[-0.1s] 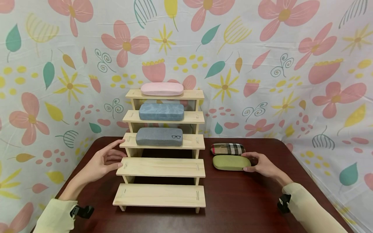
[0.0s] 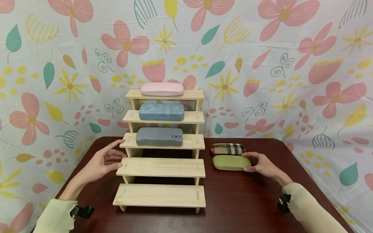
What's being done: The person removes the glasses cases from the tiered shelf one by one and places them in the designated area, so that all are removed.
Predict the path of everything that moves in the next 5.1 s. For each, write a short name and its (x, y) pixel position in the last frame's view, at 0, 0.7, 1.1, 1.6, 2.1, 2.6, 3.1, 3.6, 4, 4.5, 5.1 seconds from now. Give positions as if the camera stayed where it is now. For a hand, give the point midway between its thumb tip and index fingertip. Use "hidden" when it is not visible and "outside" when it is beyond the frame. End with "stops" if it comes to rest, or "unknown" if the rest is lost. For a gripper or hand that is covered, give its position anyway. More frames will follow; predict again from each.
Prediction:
olive green glasses case: (231, 162) (232, 163) (232, 162) (243, 161) stops
right hand: (248, 161) (248, 161) (250, 160) (255, 157) (238, 151) (218, 142) (194, 139) (181, 136) (175, 135) stops

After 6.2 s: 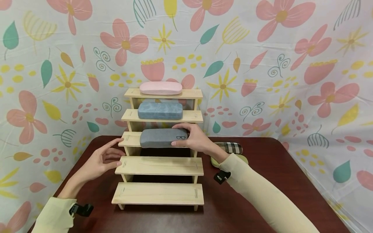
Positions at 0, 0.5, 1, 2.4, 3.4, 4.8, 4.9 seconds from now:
gray glasses case with spectacles logo: (164, 138) (167, 141) (177, 142) (218, 153) (241, 170) (235, 177) (235, 176)
right hand: (178, 135) (182, 138) (191, 141) (234, 152) (255, 168) (249, 174) (249, 174)

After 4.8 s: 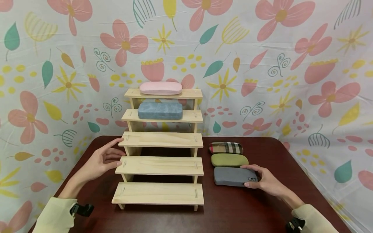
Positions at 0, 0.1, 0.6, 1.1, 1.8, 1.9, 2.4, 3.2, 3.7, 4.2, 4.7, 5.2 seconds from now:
right hand: (249, 174) (249, 174) (248, 175) (252, 175) (253, 173) (253, 172) (253, 172) (253, 170) (242, 155) (218, 137) (200, 119) (186, 110)

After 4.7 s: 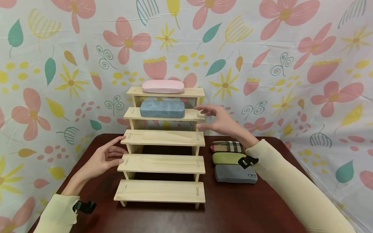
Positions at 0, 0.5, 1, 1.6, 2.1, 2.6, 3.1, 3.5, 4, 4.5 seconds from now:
mottled blue glasses case: (162, 109) (162, 109) (162, 109) (166, 110) (167, 111) (168, 111) (168, 111) (170, 111) (174, 113) (186, 116)
right hand: (202, 118) (188, 109) (180, 107) (183, 108) (179, 108) (182, 108) (182, 109) (182, 109) (188, 111) (200, 114)

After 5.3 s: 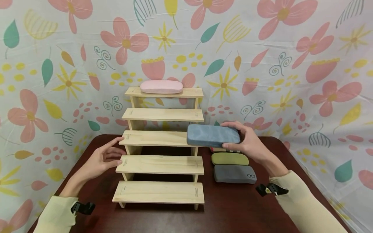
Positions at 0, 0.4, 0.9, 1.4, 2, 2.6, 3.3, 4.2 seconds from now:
mottled blue glasses case: (213, 136) (225, 149) (236, 162) (243, 176) (247, 191) (242, 194) stops
right hand: (228, 135) (239, 148) (250, 160) (258, 173) (259, 186) (254, 190) (254, 192) (258, 191)

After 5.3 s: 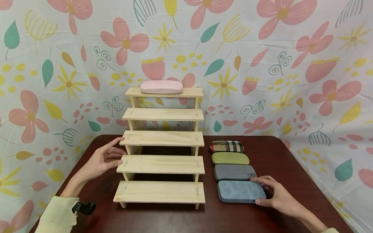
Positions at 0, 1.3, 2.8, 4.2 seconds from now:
right hand: (259, 189) (229, 133) (181, 87) (176, 86)

